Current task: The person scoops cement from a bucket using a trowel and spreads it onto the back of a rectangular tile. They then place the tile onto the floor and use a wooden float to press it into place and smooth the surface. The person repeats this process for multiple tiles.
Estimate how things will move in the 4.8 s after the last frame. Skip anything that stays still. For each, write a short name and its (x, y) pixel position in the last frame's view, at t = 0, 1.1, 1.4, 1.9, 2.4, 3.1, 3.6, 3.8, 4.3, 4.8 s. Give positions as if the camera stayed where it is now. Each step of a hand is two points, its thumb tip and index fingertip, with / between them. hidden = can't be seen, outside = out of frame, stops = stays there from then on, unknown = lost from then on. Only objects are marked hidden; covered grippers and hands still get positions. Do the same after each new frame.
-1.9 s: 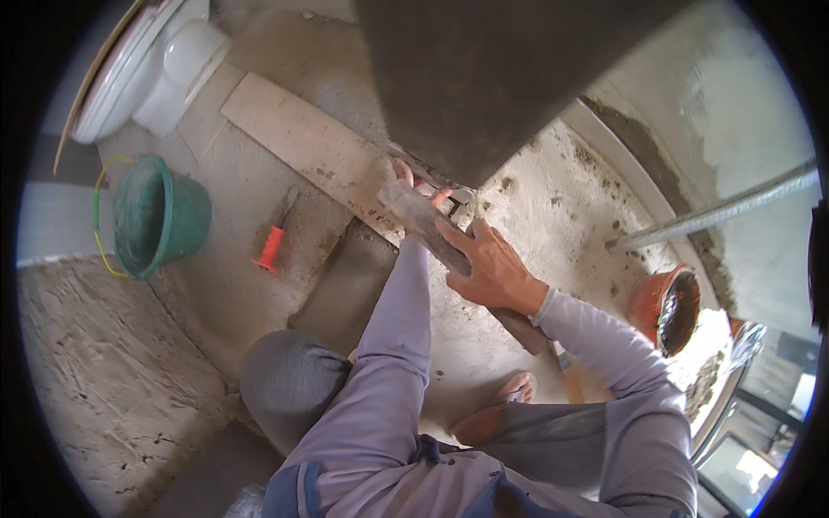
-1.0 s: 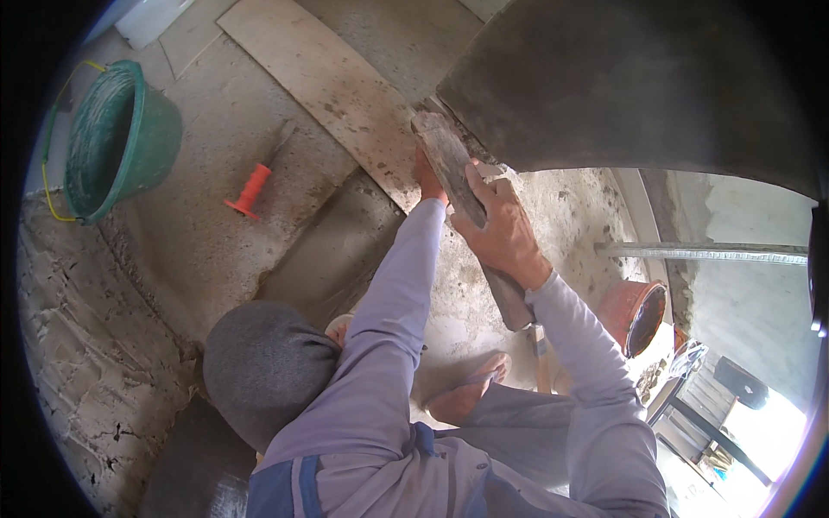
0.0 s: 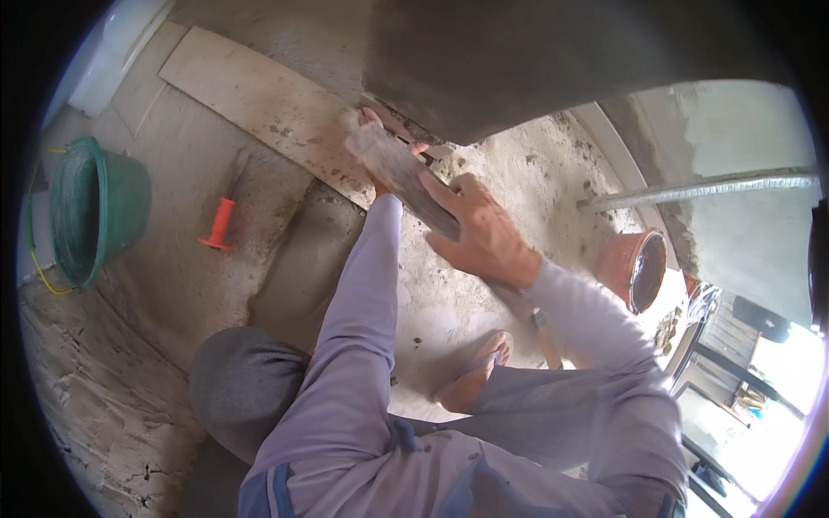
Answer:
weathered wooden plank: (443, 218) (492, 228) (490, 224) (494, 223) (494, 220) (499, 223) (497, 224) (497, 229) (498, 228) (506, 221)
left hand: (423, 144)/(375, 116) (402, 140)/(344, 107) (399, 141)/(342, 110) (407, 136)/(346, 105) (403, 138)/(343, 105) (413, 136)/(357, 104) (419, 142)/(353, 108) (417, 139)/(348, 105) (416, 139)/(352, 106) (407, 139)/(351, 107)
right hand: (437, 238)/(429, 176) (483, 248)/(475, 208) (478, 237)/(470, 199) (488, 232)/(475, 196) (484, 236)/(474, 198) (489, 241)/(485, 197) (487, 239)/(485, 197) (488, 247)/(483, 206) (495, 241)/(490, 199) (499, 238)/(495, 197)

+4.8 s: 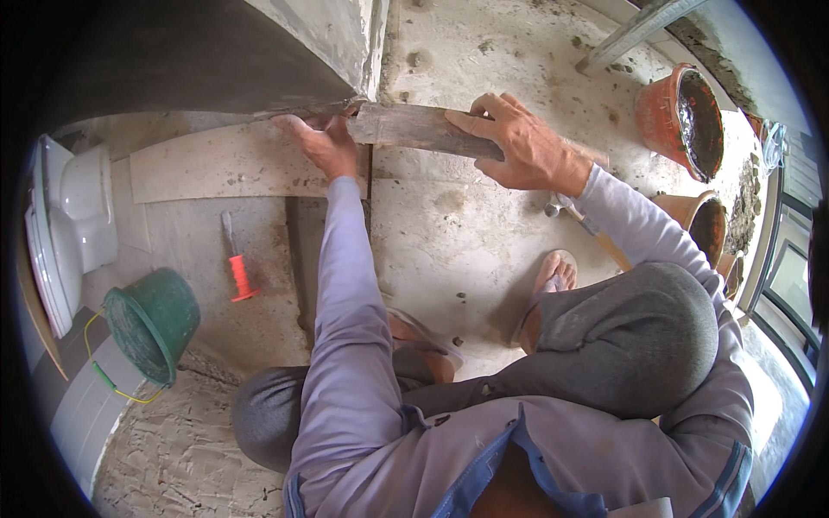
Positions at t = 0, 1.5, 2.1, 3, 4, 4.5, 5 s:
weathered wooden plank: (479, 136) (568, 100) stops
pointed masonry trowel: hidden (721, 265) (385, 136) (400, 153) (416, 183) (360, 152) (648, 177)
left hand: (349, 107)/(279, 117) (266, 127)/(270, 110) (208, 195)/(211, 193) (253, 242)/(253, 232) (215, 177)/(210, 163) (222, 193)/(219, 177) (257, 133)/(246, 121)
right hand: (485, 158)/(452, 117) (736, 312)/(741, 283) (417, 150)/(420, 133) (457, 187)/(445, 154) (470, 212)/(471, 200) (401, 171)/(409, 161) (655, 206)/(643, 190)

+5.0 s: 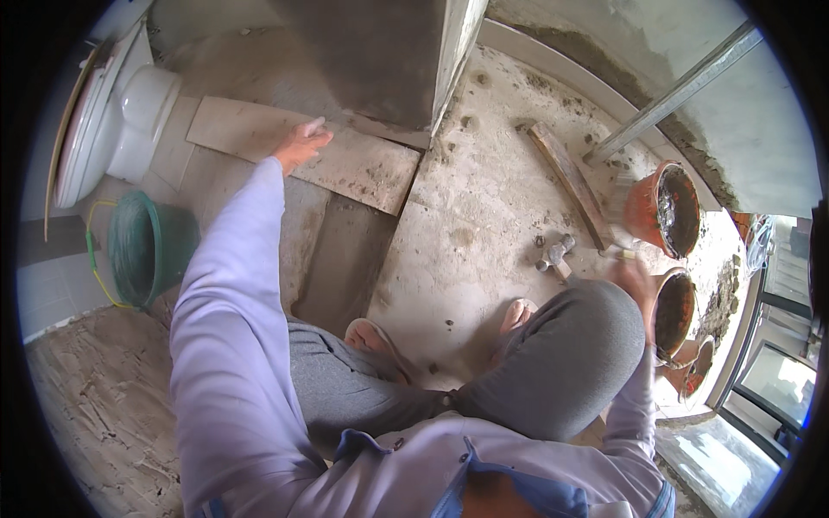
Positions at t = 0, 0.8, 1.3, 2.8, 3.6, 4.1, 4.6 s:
pointed masonry trowel: (624, 241) (606, 206) (502, 211) (491, 187) (494, 182) stops
left hand: (331, 131)/(321, 120) (336, 143)/(311, 132) (320, 136)/(315, 141) (402, 143)/(332, 127) stops
right hand: (628, 262)/(620, 253) (611, 244)/(609, 238) (528, 265)/(528, 241) (513, 247)/(512, 216) (515, 235)/(512, 207) (520, 230)/(514, 204) unknown

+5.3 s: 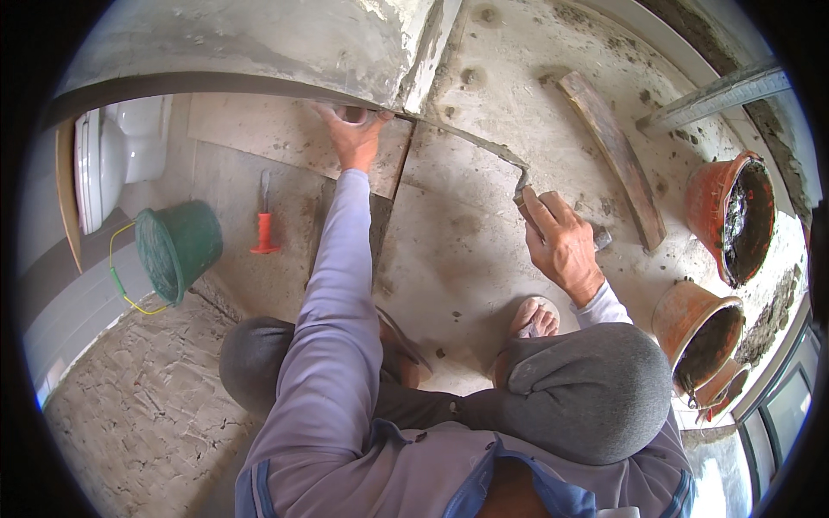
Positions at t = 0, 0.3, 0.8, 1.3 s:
pointed masonry trowel: (505, 154) (506, 157) (473, 172) (463, 189)
left hand: (395, 109)/(313, 103) (393, 112)/(315, 103) (393, 110)/(311, 100) (367, 117)/(319, 97)
right hand: (535, 224)/(528, 190) (537, 241)/(535, 202) (521, 229)/(522, 227) (509, 246)/(517, 239)

